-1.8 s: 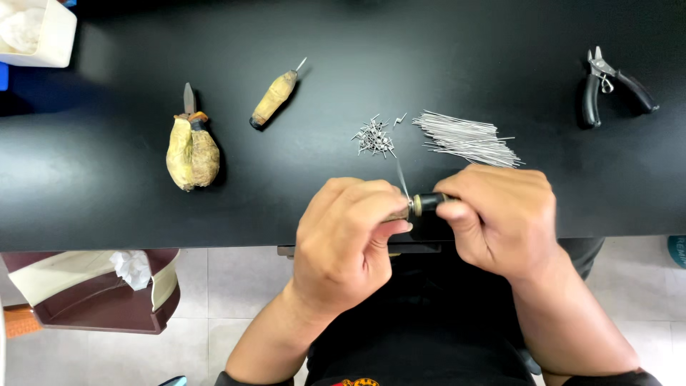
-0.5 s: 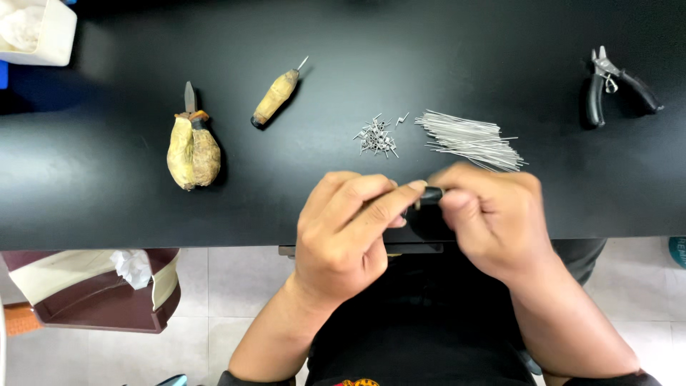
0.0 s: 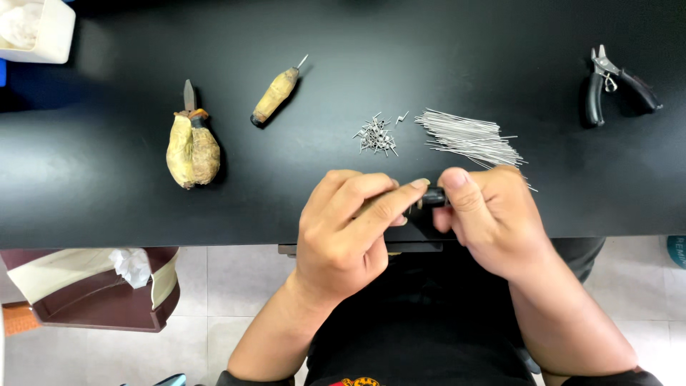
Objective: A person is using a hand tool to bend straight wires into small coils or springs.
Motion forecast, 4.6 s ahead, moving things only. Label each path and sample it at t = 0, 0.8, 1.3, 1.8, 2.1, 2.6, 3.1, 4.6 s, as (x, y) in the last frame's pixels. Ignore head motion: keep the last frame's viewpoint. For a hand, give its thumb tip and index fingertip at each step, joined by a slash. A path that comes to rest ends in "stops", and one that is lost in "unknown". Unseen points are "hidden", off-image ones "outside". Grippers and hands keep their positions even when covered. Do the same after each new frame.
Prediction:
wooden-handled mandrel tool: (394, 208) (363, 182) (347, 161) (366, 192) (389, 229) (384, 230) (374, 208) (389, 214)
black cylindrical winding tool: (434, 197) (457, 165) (498, 163) (510, 163) (502, 165) (488, 169) (474, 172) (434, 207)
thin metal wire: hidden hidden hidden (478, 152) (421, 229) (418, 230) (407, 167) (419, 216)
left hand: (375, 188)/(420, 183) (373, 176)/(366, 159) (352, 154)/(349, 144) (369, 190)/(386, 165) (398, 228)/(421, 185) (398, 227)/(416, 186) (376, 196)/(401, 186) (393, 214)/(395, 203)
right hand: (451, 170)/(450, 233) (452, 173)/(440, 165) (469, 134)/(476, 152) (472, 141)/(464, 156) (421, 225)/(428, 220) (421, 209)/(417, 233) (461, 187)/(452, 161) (442, 194)/(438, 194)

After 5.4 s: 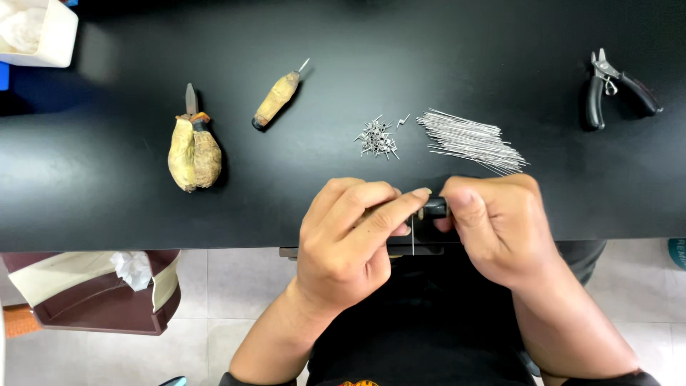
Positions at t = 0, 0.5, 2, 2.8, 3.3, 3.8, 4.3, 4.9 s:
wooden-handled mandrel tool: (392, 218) (392, 214) (358, 174) (360, 194) (389, 230) (384, 233) (385, 226) (379, 203)
black cylindrical winding tool: (434, 208) (433, 205) hidden (509, 161) (506, 175) (501, 192) (496, 210) (442, 193)
thin metal wire: hidden hidden hidden hidden (424, 235) (417, 234) (431, 189) (399, 166)
left hand: (379, 195)/(421, 193) (378, 193)/(418, 190) (372, 169)/(363, 162) (370, 190)/(378, 159) (399, 228)/(421, 183) (397, 231)/(417, 183) (392, 219)/(418, 205) (382, 198)/(400, 183)
right hand: (456, 190)/(453, 235) (454, 187)/(470, 236) (462, 162)/(478, 136) (480, 139)/(468, 138) (432, 211)/(426, 231) (439, 206)/(416, 234) (455, 191)/(471, 185) (442, 185)/(434, 187)

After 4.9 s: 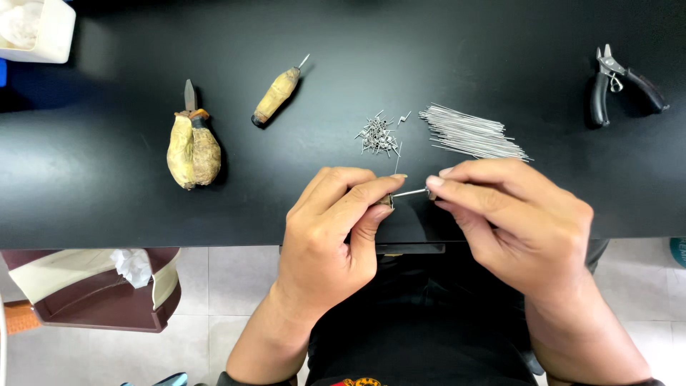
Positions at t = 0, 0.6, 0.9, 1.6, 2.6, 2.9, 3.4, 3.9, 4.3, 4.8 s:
wooden-handled mandrel tool: (377, 202) (388, 212) (397, 218) (388, 206) (393, 207) (396, 203) (358, 176) (344, 159) (352, 186) (381, 223)
black cylindrical winding tool: (442, 192) (429, 205) (439, 209) (431, 194) (432, 194) (432, 197) (507, 147) (501, 165) (508, 158) hidden
thin metal wire: (398, 164) (417, 249) (417, 238) (407, 221) (412, 209) (415, 192) (383, 161) hidden hidden hidden
left hand: (380, 196)/(399, 182) (397, 218)/(403, 195) (382, 197)/(429, 189) (384, 185)/(412, 180) (375, 185)/(419, 180) (383, 191)/(388, 213) (372, 169)/(367, 159) (355, 151)/(346, 138) (363, 178)/(371, 147) (392, 221)/(417, 175)
right hand: (441, 184)/(433, 185) (445, 192)/(439, 205) (458, 193)/(465, 233) (411, 223)/(434, 170) (445, 179)/(434, 191) (442, 177)/(457, 226) (486, 153)/(480, 141) (476, 135)/(480, 150) (476, 129)/(470, 127) (422, 217)/(425, 223)

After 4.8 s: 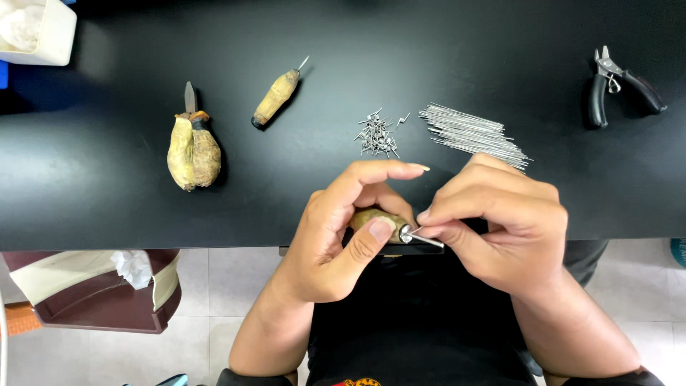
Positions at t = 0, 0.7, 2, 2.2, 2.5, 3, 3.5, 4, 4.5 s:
wooden-handled mandrel tool: (379, 223) (381, 226) (394, 213) (385, 208) (394, 215) (395, 217) (398, 208) (398, 208) (394, 203)
thin metal wire: (418, 229) (417, 226) (420, 249) (414, 242) (411, 221) (412, 221) (413, 202) (412, 199) (410, 194)
left hand: (390, 220)/(415, 175) (398, 228)/(415, 180) (403, 216)/(414, 185) (393, 210)/(396, 196) (386, 193)/(424, 187) (382, 194)/(421, 191) (393, 190)/(419, 180) (394, 194)/(415, 182) (381, 190)/(386, 215)
right hand: (420, 217)/(424, 222) (418, 214)/(416, 227) (439, 209)/(436, 200) (440, 194)/(435, 196) (455, 196)/(446, 219) (455, 186)/(459, 236) (451, 180)/(456, 226) (451, 179)/(455, 225) (436, 179)/(452, 224)

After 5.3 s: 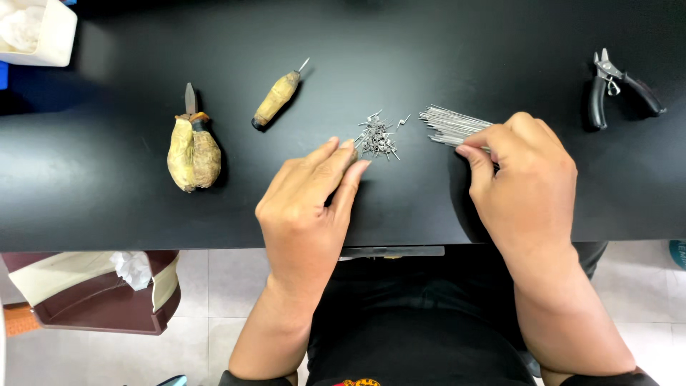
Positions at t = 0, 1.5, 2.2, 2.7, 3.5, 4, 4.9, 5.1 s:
wooden-handled mandrel tool: (345, 163) (367, 198) (383, 231) (389, 221) (377, 205) (385, 216) (399, 220) (394, 210)
black cylindrical winding tool: hidden hidden hidden (490, 215) (442, 194) (428, 209) (441, 209) (430, 200)
thin metal wire: hidden hidden (419, 229) (423, 213) (399, 170) (415, 250) (417, 228) (408, 220)
left hand: (361, 158)/(351, 148) (376, 197)/(395, 172) (401, 229)/(424, 193) (405, 222)/(423, 198) (385, 201)/(401, 186) (393, 224)/(399, 203) (389, 197)/(429, 195) (393, 190)/(416, 185)
right hand: (470, 142)/(473, 150) (473, 121)/(468, 124) (412, 225)/(417, 233) (428, 205)/(441, 196) (449, 183)/(433, 196) (424, 212)/(438, 207) (459, 186)/(466, 238) (441, 186)/(442, 199)

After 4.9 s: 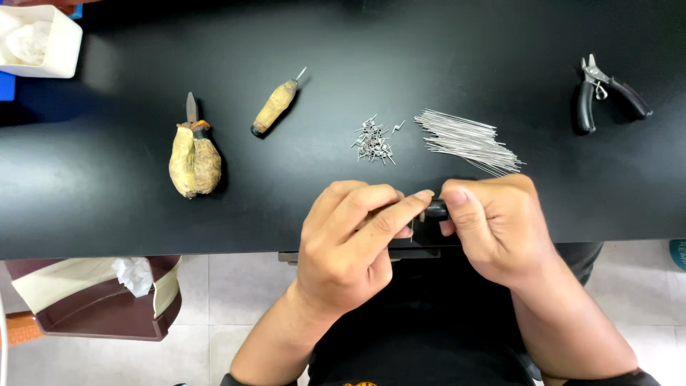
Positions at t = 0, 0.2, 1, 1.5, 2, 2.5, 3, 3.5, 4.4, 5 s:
wooden-handled mandrel tool: (394, 220) (389, 211) (387, 207) (394, 203) (365, 185) (342, 165) (342, 166) (350, 190) (380, 228) (378, 215)
black cylindrical winding tool: (435, 210) (425, 201) (428, 197) (429, 197) (483, 156) (492, 157) (501, 158) (494, 176) (478, 178) (467, 180)
thin metal wire: (412, 228) (403, 221) (406, 187) (413, 196) (389, 171) hidden hidden hidden hidden hidden
thin metal wire: hidden hidden hidden hidden hidden hidden (464, 141) (435, 168) (420, 219) (406, 169)
left hand: (384, 198)/(423, 195) (388, 192)/(410, 187) (389, 208)/(391, 201) (389, 195)/(390, 210) (376, 179)/(366, 164) (354, 159)/(347, 154) (347, 161)/(345, 147) (354, 187)/(370, 158) (394, 226)/(420, 202) (380, 204)/(404, 192)
right hand: (452, 187)/(461, 238) (436, 188)/(436, 200) (443, 197)/(443, 200) (435, 189)/(433, 210) (466, 162)/(460, 158) (469, 140)/(472, 150) (472, 136)/(460, 142) (441, 163)/(443, 171) (416, 212)/(414, 233) (456, 194)/(449, 168)

